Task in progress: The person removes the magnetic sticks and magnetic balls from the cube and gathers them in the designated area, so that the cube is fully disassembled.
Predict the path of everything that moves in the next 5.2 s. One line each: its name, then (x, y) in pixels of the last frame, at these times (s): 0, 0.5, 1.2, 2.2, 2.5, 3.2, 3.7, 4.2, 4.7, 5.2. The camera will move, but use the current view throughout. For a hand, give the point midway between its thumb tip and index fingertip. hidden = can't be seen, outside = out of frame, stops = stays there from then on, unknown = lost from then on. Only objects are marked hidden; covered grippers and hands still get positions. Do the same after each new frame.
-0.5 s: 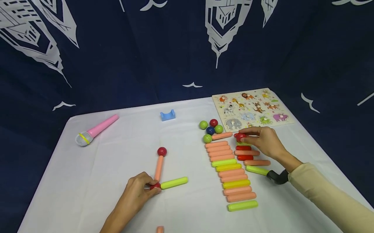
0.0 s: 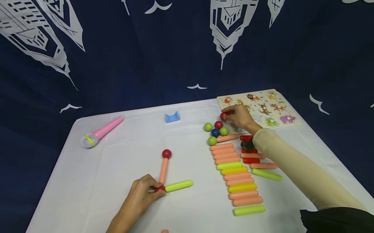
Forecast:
lime green magnetic stick: (179, 186) (179, 186) (176, 188) (277, 149) (271, 147) hidden hidden (274, 149) stops
red magnetic ball: (160, 189) (159, 188) (160, 188) (159, 188) (160, 189) (165, 190) (173, 193) (192, 164) (194, 168) (209, 159)
peach magnetic stick: (164, 171) (164, 171) (164, 171) (164, 171) (164, 171) (164, 171) (167, 175) (176, 171) (177, 173) (177, 174)
red magnetic ball: (167, 154) (167, 154) (167, 154) (167, 154) (167, 154) (167, 154) (162, 159) (159, 177) stops
left hand: (168, 192) (168, 191) (168, 191) (167, 191) (168, 191) (165, 167) (167, 159) (164, 180) stops
right hand: (227, 116) (217, 122) (179, 188) (279, 148) (273, 146) (249, 146) (249, 149) (207, 166) (193, 170) (209, 159)

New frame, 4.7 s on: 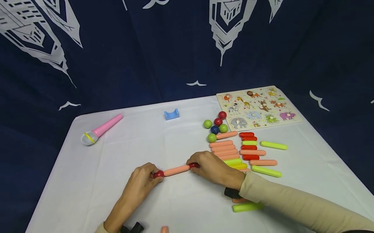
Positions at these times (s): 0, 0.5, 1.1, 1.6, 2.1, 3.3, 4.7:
red magnetic ball: (194, 166) (209, 156) (214, 114) (213, 115) stops
peach magnetic stick: (176, 170) (177, 172) (177, 172) (176, 172) (174, 175) (264, 135) hidden
right hand: (193, 167) (209, 157) (216, 113) (198, 129) (178, 174) (268, 135) unknown

